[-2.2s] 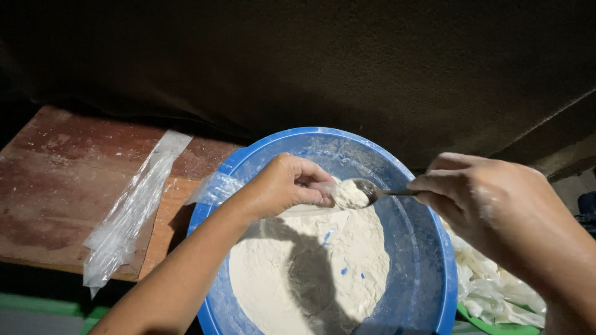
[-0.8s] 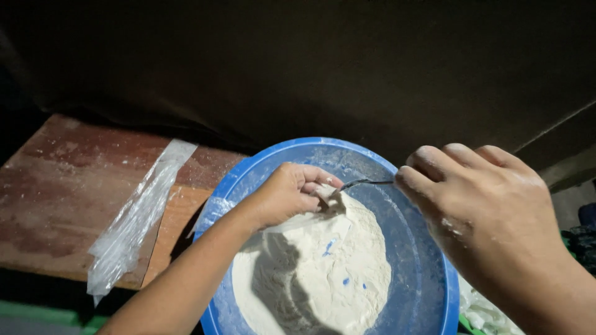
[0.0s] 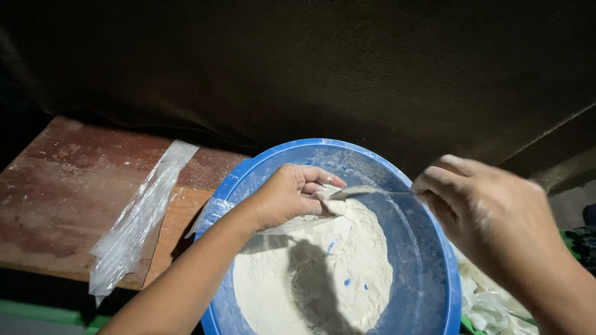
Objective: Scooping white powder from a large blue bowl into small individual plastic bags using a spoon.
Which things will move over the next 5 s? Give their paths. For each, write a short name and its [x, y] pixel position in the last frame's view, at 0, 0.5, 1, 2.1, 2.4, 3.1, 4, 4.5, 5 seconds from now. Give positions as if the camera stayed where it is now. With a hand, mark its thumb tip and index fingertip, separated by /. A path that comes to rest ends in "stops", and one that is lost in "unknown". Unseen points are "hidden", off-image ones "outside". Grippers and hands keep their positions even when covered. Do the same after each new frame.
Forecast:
metal spoon: [371, 191] [378, 152] [366, 163] [361, 160] [367, 160] [352, 159] [379, 221] [344, 264] [360, 249]
small clear plastic bag: [298, 221] [322, 225] [322, 233] [339, 222] [350, 213] [349, 208] [334, 199] [332, 201] [340, 194]
left hand: [326, 211]/[346, 188] [371, 210]/[380, 165] [372, 224]/[370, 170] [355, 195]/[354, 198] [355, 214]/[352, 211] [342, 202]/[336, 211] [319, 184]/[330, 181] [313, 188]/[330, 190] [332, 188]/[342, 185]
right hand: [424, 194]/[417, 190] [389, 191]/[388, 190] [363, 201]/[368, 207] [361, 198]/[365, 205] [368, 198]/[370, 205] [361, 203]/[367, 212] [400, 230]/[397, 225] [369, 267]/[364, 260] [419, 217]/[400, 232]

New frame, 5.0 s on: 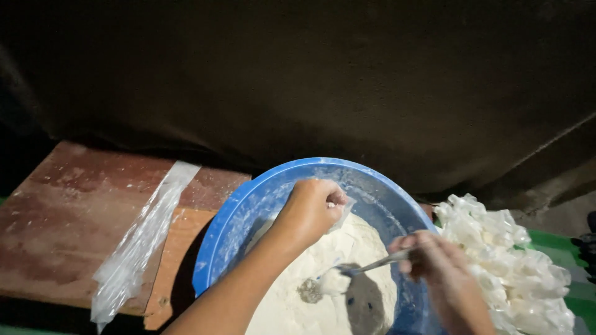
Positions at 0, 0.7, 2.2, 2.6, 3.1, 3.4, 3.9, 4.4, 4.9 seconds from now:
metal spoon: [363, 268] [414, 229] [386, 265] [393, 278] [406, 256] [401, 217] [368, 281] [344, 291] [344, 291]
small clear plastic bag: [341, 212] [359, 235] [335, 232] [334, 230] [342, 228] [351, 231] [348, 225] [368, 216] [386, 222]
left hand: [333, 207]/[343, 203] [356, 229]/[365, 215] [332, 216]/[340, 203] [327, 210]/[339, 196] [343, 218]/[352, 200] [351, 224]/[360, 203] [345, 217]/[355, 202] [351, 198]/[354, 186] [331, 236]/[332, 207]
right hand: [421, 235]/[402, 250] [506, 208]/[481, 219] [387, 223]/[385, 231] [390, 233]/[392, 249] [475, 208]/[461, 215] [467, 171]/[452, 182] [403, 236]/[391, 241] [392, 214]/[393, 207] [424, 216]/[432, 205]

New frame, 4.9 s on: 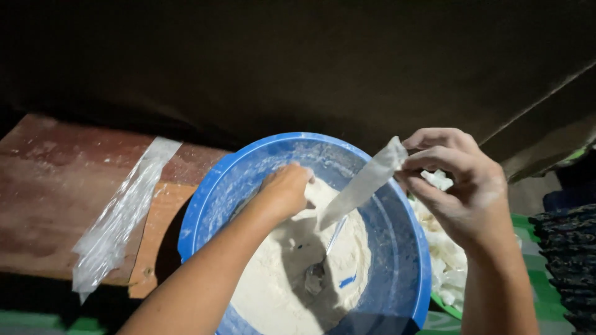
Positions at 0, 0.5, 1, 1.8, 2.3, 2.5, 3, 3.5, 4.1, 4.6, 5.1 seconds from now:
small clear plastic bag: [361, 186] [342, 196] [340, 195] [340, 174] [346, 181] [343, 179] [340, 179] [345, 174] [357, 171] [341, 183] [317, 163]
left hand: [312, 208]/[313, 182] [305, 196]/[313, 177] [309, 189]/[317, 175] [329, 191]/[327, 201] [321, 197]/[322, 210] [317, 193]/[319, 206] [311, 193]/[318, 203] [309, 194]/[318, 203] [331, 202]/[320, 206] [332, 194]/[325, 210] [320, 146]/[317, 152]
right hand: [395, 180]/[402, 169] [373, 188]/[376, 187] [371, 187]/[377, 187] [382, 158]/[383, 160] [412, 159]/[416, 161] [410, 158]/[416, 157] [405, 156]/[410, 158] [416, 153]/[407, 148] [346, 179]/[345, 174] [390, 156]/[385, 164] [341, 178]/[346, 187]

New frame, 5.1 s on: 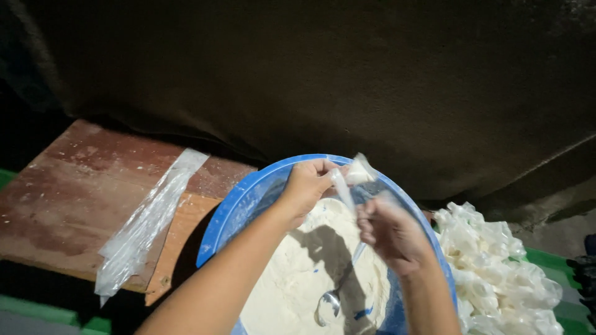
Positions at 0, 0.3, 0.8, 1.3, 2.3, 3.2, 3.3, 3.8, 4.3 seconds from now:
metal spoon: [340, 284] [340, 284] [340, 284] [340, 284] [340, 284] [338, 288] [337, 289] [355, 261] [351, 247]
small clear plastic bag: [343, 186] [344, 223] [354, 205] [356, 189] [365, 197] [352, 198] [351, 199] [345, 199] [349, 189]
left hand: [348, 170]/[344, 176] [347, 216]/[357, 216] [367, 204]/[371, 195] [348, 192]/[358, 184] [364, 206]/[362, 193] [341, 234]/[335, 222] [342, 235]/[334, 217] [343, 221]/[339, 216] [352, 209]/[346, 203]
right hand: [367, 204]/[373, 214] [376, 191]/[368, 197] [386, 192]/[386, 189] [344, 206]/[350, 203] [367, 193]/[372, 188] [367, 266]/[354, 265] [364, 268]/[354, 274] [373, 262]/[373, 268] [387, 255]/[378, 253]

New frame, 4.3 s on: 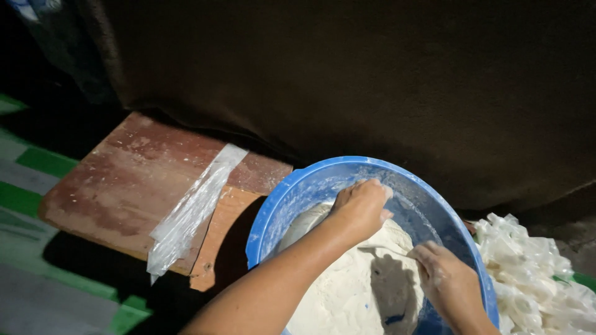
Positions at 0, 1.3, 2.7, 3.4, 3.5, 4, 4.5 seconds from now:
metal spoon: [386, 250] [386, 253] [388, 254] [384, 254] [383, 259] [391, 274] [498, 233]
small clear plastic bag: hidden [179, 216] [179, 185] [197, 112] [325, 140] [397, 203] [416, 211]
bundle of clear plastic bags: [195, 212] [190, 207] [193, 194] stops
left hand: [390, 213]/[382, 207] [148, 245]/[142, 250] [156, 198]/[137, 190] [200, 90]/[174, 69] [317, 132]/[328, 115] [406, 212]/[402, 194] [415, 224]/[421, 195]
right hand: [420, 262]/[411, 260] [413, 266]/[403, 262] [413, 268]/[405, 264] [408, 266]/[401, 265] [407, 272]/[395, 269] [401, 281]/[395, 277] [535, 255]/[523, 247]

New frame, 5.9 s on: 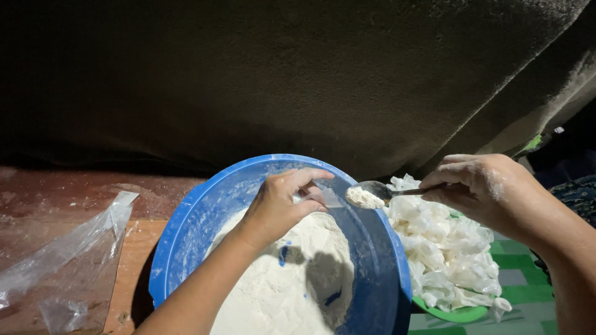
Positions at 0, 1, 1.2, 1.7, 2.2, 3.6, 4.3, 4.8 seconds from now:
metal spoon: [391, 194] [385, 203] [387, 200] [383, 197] [385, 200] [383, 192] [364, 192] [344, 181]
left hand: [317, 204]/[332, 178] [320, 212]/[316, 196] [315, 206]/[324, 185] [321, 214]/[325, 187] [319, 211]/[324, 186] [312, 202]/[317, 184] [317, 216]/[326, 191] [321, 209]/[326, 174]
right hand: [425, 198]/[420, 194] [420, 207]/[412, 203] [422, 204]/[414, 198] [419, 199]/[409, 195] [420, 200]/[414, 197] [418, 194]/[411, 189] [401, 191]/[394, 190] [366, 182]/[389, 196]

